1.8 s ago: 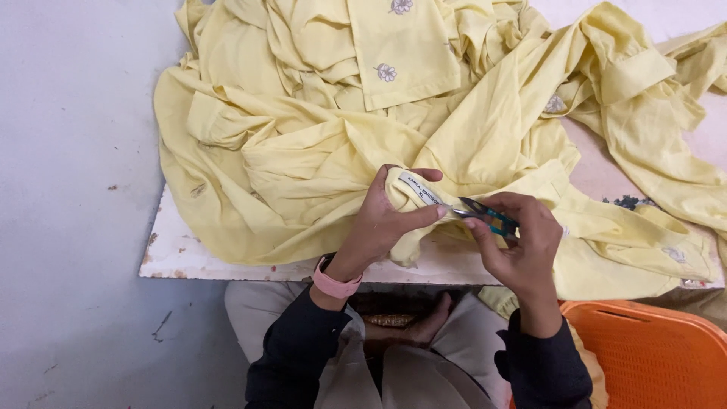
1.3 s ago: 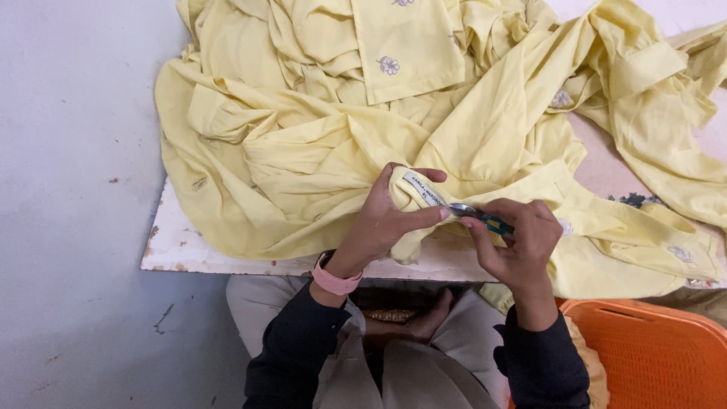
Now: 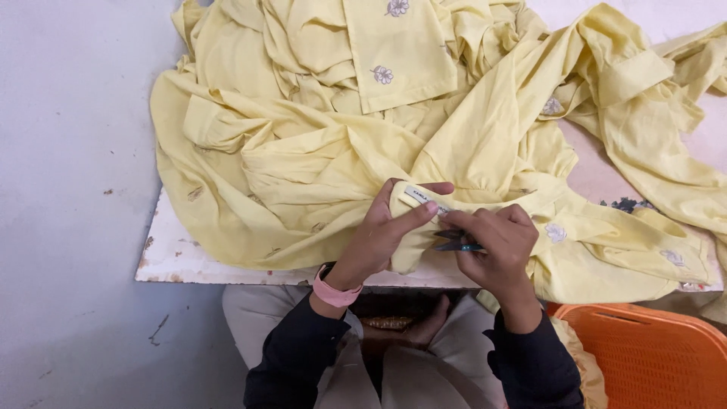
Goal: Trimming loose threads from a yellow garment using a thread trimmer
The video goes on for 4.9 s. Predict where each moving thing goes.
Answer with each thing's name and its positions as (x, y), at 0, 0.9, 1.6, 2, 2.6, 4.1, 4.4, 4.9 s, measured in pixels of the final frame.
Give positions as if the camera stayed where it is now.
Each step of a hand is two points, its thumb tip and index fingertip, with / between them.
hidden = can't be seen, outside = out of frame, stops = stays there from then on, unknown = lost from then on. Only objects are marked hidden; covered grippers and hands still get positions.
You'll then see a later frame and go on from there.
teal and black thread trimmer: (460, 241) (480, 236) (499, 234) (480, 230) (485, 232) (507, 216) (480, 229) (487, 227)
left hand: (437, 208)/(417, 192) (455, 221)/(431, 217) (443, 211)/(407, 195) (442, 210)/(409, 193) (445, 218)/(412, 203) (448, 236)/(433, 223) (447, 231)/(433, 218) (451, 234)/(444, 220)
right hand: (457, 223)/(444, 218) (459, 220)/(463, 222) (473, 235)/(495, 212) (463, 229)/(474, 215) (469, 230)/(477, 218) (475, 223)/(491, 195) (458, 229)/(466, 215) (459, 232)/(472, 209)

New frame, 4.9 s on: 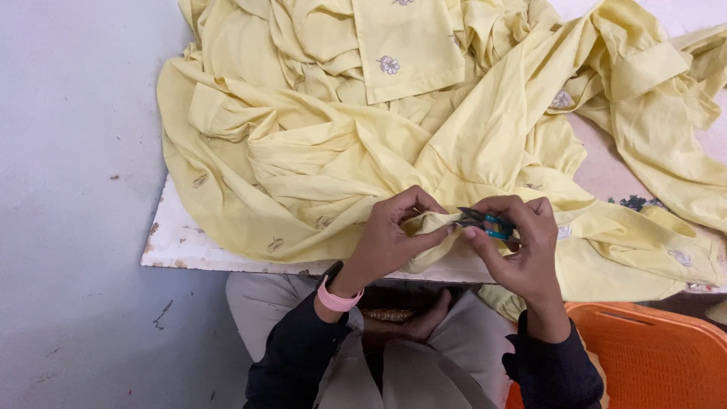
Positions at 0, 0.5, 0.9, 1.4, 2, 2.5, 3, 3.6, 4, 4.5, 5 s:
teal and black thread trimmer: (487, 223) (490, 245) (468, 235) (446, 215) (621, 120) (467, 208) (469, 221) (443, 196) (445, 199) (437, 191) (430, 174)
yellow embroidered garment: (486, 180) (482, 181) (480, 176) (467, 168) (470, 136) (448, 157) (450, 154) (448, 157) (447, 154) (452, 145) (450, 142)
left hand: (450, 229)/(444, 215) (436, 234)/(437, 237) (437, 229)/(435, 235) (427, 218)/(422, 231) (362, 53)/(358, 55) (382, 213)/(390, 203) (406, 167)/(413, 162) (404, 171)/(409, 172) (405, 173)/(409, 175) (403, 174)/(408, 161) (401, 171)/(409, 163)
right hand: (459, 227)/(473, 204) (466, 248)/(488, 221) (459, 234)/(471, 227) (435, 215)/(447, 207) (641, 90)/(627, 83) (468, 213)/(468, 192) (446, 227)/(459, 202) (433, 198)/(439, 188) (433, 200)/(441, 192) (415, 184)/(422, 165) (409, 176)/(429, 159)

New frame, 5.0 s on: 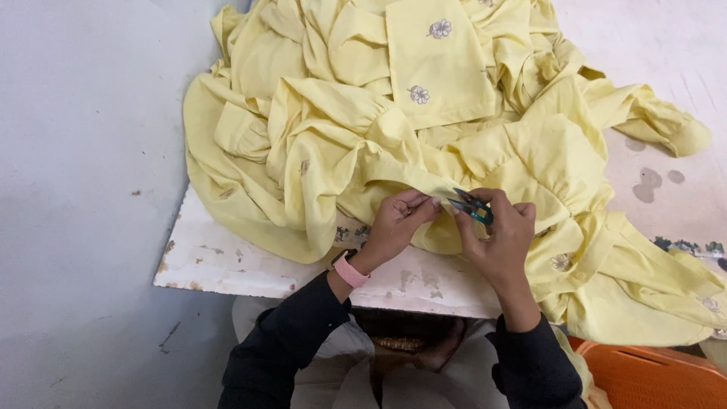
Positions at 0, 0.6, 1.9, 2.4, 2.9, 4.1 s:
teal and black thread trimmer: (473, 207) (464, 199) hidden (595, 179) (509, 240) (494, 283)
yellow embroidered garment: (494, 176) (499, 174) (544, 239) (510, 212) (500, 208) (506, 217)
left hand: (438, 201)/(444, 192) (435, 199)/(439, 197) (370, 222)/(399, 148) (451, 203)/(453, 194) (450, 263)/(438, 260) (456, 273)/(436, 216)

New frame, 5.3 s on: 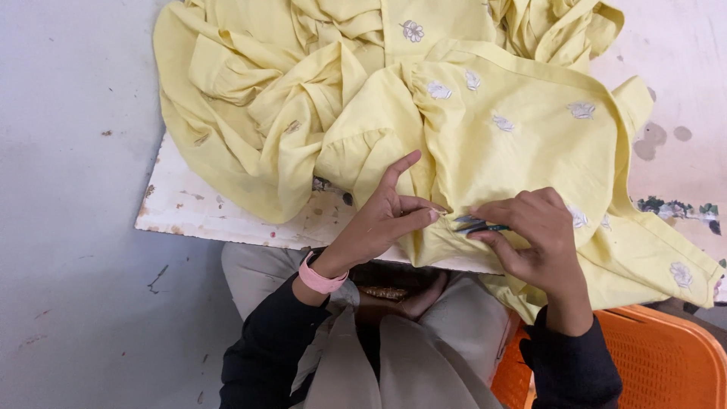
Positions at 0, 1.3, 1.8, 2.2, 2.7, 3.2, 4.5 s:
teal and black thread trimmer: (480, 225) (519, 208) (485, 212) (474, 247) (481, 217) (548, 213) (587, 185)
yellow embroidered garment: (491, 161) (496, 166) (499, 169) (501, 171) stops
left hand: (433, 220)/(418, 152) (462, 219)/(434, 208) (468, 221)/(442, 212) (469, 222)/(448, 219) (463, 218)/(441, 205) (448, 256)/(454, 251) (411, 162)/(409, 153)
right hand: (469, 230)/(473, 217) (487, 213)/(511, 187) (498, 208)/(493, 207) (485, 225)/(470, 222) (486, 211)/(489, 205) (494, 212)/(521, 188) (575, 170)/(577, 165)

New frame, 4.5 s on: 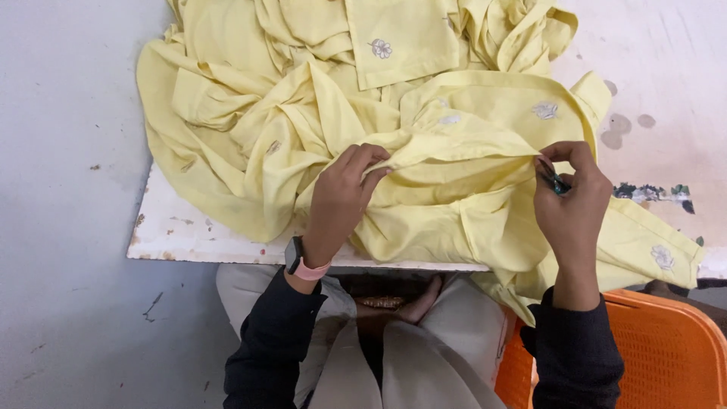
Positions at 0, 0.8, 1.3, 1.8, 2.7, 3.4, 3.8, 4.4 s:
teal and black thread trimmer: (554, 178) (541, 186) (559, 270) (497, 243) (498, 248) (499, 238) (485, 240) (473, 241)
left hand: (387, 171)/(384, 163) (467, 217)/(451, 215) (452, 218)/(445, 227) (451, 222)/(440, 234) (455, 241)/(440, 251) (440, 241)/(425, 251) (445, 242)/(428, 255) (445, 245)/(430, 253)
right hand: (542, 165)/(542, 161) (532, 173)/(532, 161) (507, 271)/(515, 273) (460, 234)/(461, 231) (478, 246)/(484, 233) (480, 247)/(498, 224) (470, 240)/(483, 227) (465, 244)/(479, 231)

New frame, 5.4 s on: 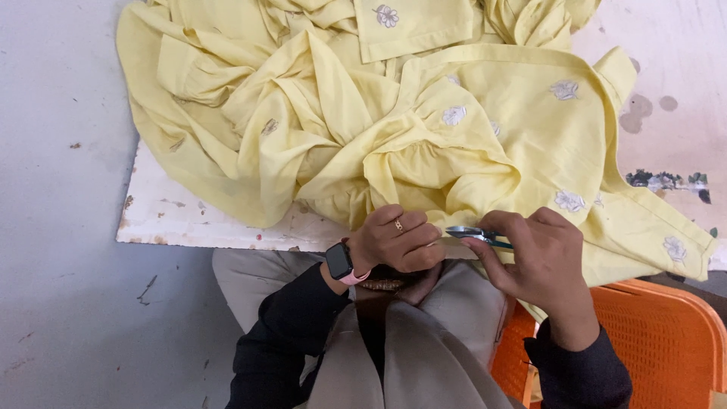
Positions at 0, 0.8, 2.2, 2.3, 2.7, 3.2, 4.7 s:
teal and black thread trimmer: (479, 236) (474, 170) (593, 138) (648, 121) (652, 157) (576, 196) (473, 222)
yellow embroidered garment: (484, 168) (469, 152) (486, 185) (504, 178) (506, 170) (480, 198) (466, 181)
left hand: (440, 251)/(432, 249) (385, 168)/(374, 146) (399, 123)/(413, 113) (426, 129)/(424, 130) (350, 112)/(330, 117) (342, 177)/(343, 196) (384, 198)/(383, 209)
right hand: (470, 239)/(485, 224) (466, 173)/(469, 140) (573, 138)/(569, 125) (616, 108)/(614, 101) (648, 118)/(641, 128) (582, 192)/(569, 180) (434, 214)/(439, 205)

